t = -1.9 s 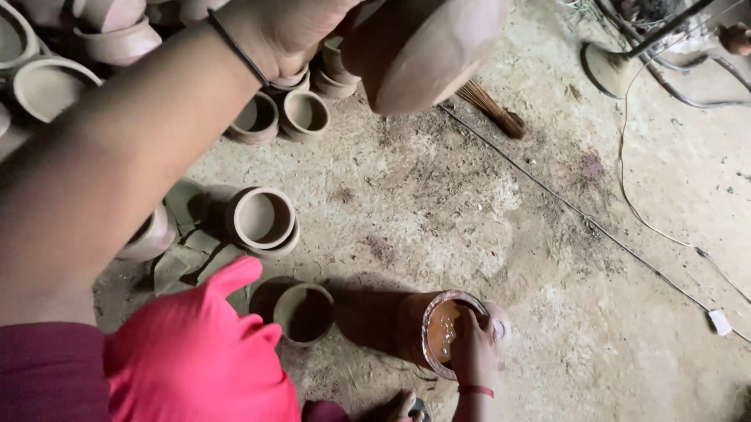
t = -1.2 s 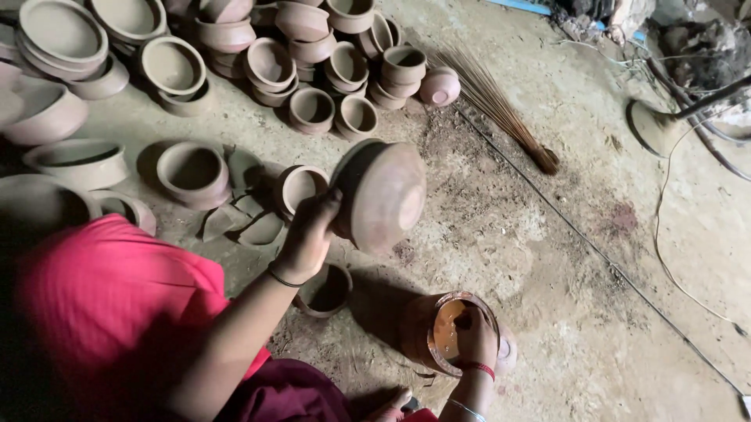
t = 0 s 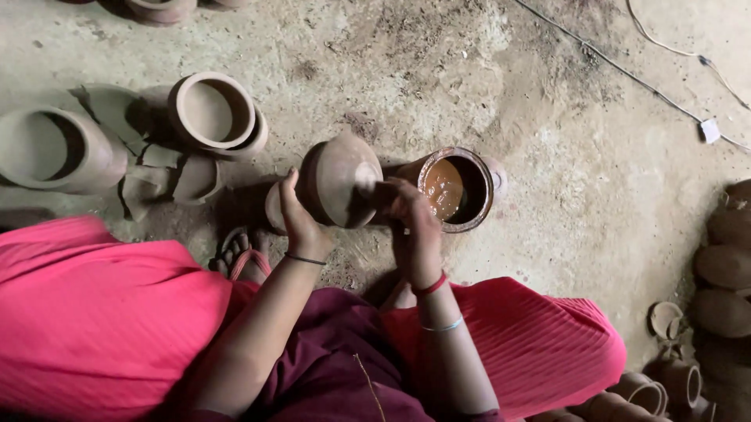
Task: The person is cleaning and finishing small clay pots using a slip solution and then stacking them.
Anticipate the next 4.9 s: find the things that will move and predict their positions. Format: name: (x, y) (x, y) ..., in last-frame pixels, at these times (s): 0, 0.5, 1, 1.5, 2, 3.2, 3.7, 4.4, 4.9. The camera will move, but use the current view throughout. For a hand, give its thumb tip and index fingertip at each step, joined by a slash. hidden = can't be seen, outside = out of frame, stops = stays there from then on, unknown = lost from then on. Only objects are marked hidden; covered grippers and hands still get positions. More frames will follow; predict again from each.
small clay pot: (341, 181) (340, 182) (338, 197) (350, 207) (359, 211) (360, 214) (356, 209) (358, 220) (354, 232)
slip-soaked sponge: (380, 195) (379, 189) (362, 223) (396, 203) (407, 208) (408, 204) (408, 202) (388, 195) (391, 203)
left hand: (289, 175)/(305, 165) (273, 177)/(301, 165) (268, 194)/(305, 178) (303, 183)/(318, 202) (306, 189)/(327, 198) (340, 211)/(335, 218) (314, 207)/(313, 214) (341, 201)/(338, 218) (324, 186)/(352, 214)
right hand: (394, 208)/(403, 177) (388, 203)/(379, 179) (381, 228)/(371, 202) (393, 211)/(387, 185) (401, 214)/(401, 190) (405, 215)/(400, 188) (406, 213)/(404, 177) (391, 207)/(386, 184) (395, 206)/(386, 192)

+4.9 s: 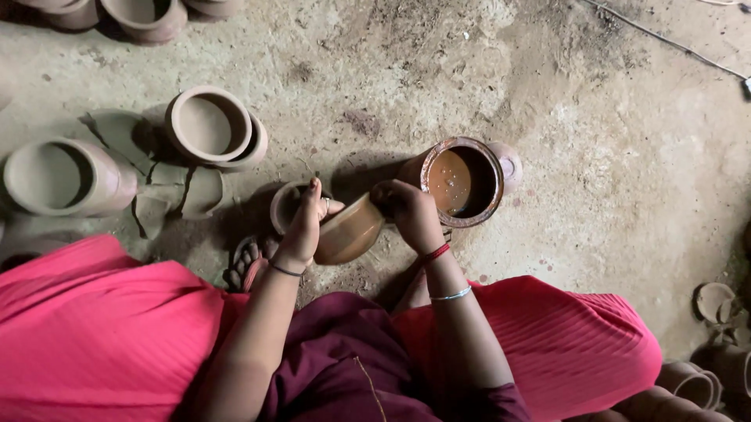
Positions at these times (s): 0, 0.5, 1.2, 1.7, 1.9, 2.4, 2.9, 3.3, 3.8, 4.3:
small clay pot: (349, 229) (343, 177) (355, 176) (361, 178) (352, 173) (353, 178) (335, 177) (317, 162) (318, 182) (302, 208)
slip-soaked sponge: (383, 197) (383, 201) (385, 207) (386, 201) (386, 201) (392, 208) (379, 200) (367, 208) (357, 215) (349, 220)
left hand: (313, 184)/(347, 210) (298, 190)/(353, 173) (292, 199)/(353, 170) (353, 225)/(372, 184) (344, 213)/(361, 174) (329, 216)/(346, 170) (349, 231)/(342, 187) (330, 207)/(313, 162) (268, 180)/(303, 153) (293, 177)/(301, 179)
right hand: (386, 199)/(376, 185) (374, 218)/(360, 198) (391, 220)/(379, 204) (393, 214)/(385, 194) (392, 216)/(382, 197) (401, 219)/(385, 202) (381, 217)/(373, 198) (364, 233)/(344, 214) (357, 233)/(337, 225) (350, 219)/(351, 207)

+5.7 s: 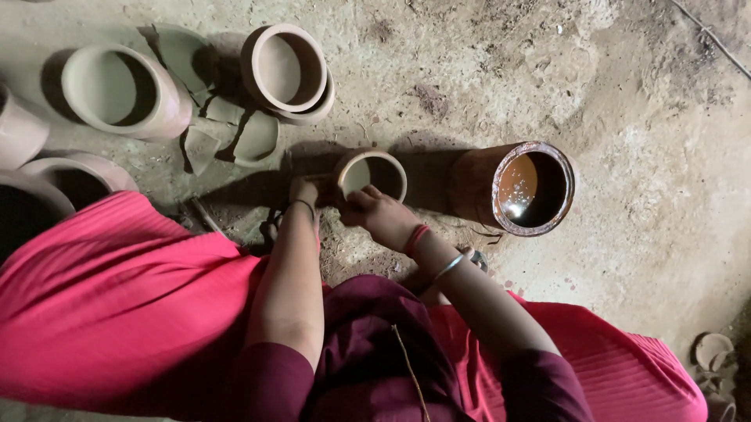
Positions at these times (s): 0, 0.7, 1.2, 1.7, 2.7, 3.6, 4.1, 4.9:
small clay pot: (371, 182) (371, 182) (371, 182) (371, 182) (501, 169) outside (480, 412) (455, 399)
slip-soaked sponge: (351, 211) (395, 148) (376, 153) (433, 200) (472, 228) outside (442, 395) (424, 376)
left hand: (314, 180)/(319, 178) (318, 177)/(328, 166) (322, 172)/(329, 164) (320, 171)/(323, 170) (345, 180)/(340, 173) (323, 160)/(326, 164) unknown
right hand: (356, 223)/(343, 217) (391, 170)/(374, 154) (367, 173)/(373, 147) (428, 208)/(424, 189) (498, 209)/(480, 203) outside (460, 408)/(454, 402) (439, 393)/(437, 385)

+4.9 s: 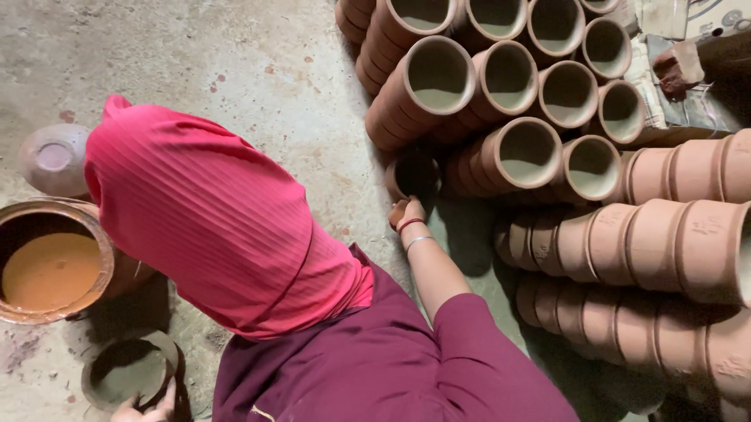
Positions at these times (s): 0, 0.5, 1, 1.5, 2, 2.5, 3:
small clay pot: (413, 177) (410, 174) (407, 171) (399, 165) hidden hidden hidden
slip-soaked sponge: (398, 213) (386, 213) (386, 204) (386, 203) outside (96, 299) (100, 326)
left hand: (136, 388)/(150, 373) (127, 383)/(131, 374) unknown
right hand: (412, 192)/(405, 197) (397, 182)/(384, 199) (397, 180)/(387, 189) (382, 170)/(378, 192) outside (111, 293)/(75, 297) (107, 339)/(95, 327)

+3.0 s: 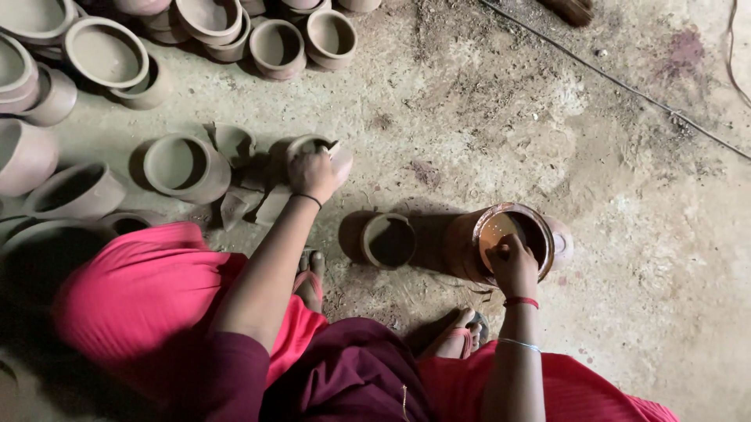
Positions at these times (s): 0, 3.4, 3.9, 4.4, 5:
small clay pot: (319, 162) (422, 232) (411, 217) (421, 239) (425, 241)
slip-soaked sponge: (501, 250) hidden hidden (465, 244) (469, 245)
left hand: (330, 163)/(328, 165) (403, 208)/(421, 223) (371, 199)/(394, 188) (368, 223)/(401, 222) (389, 234)/(395, 242)

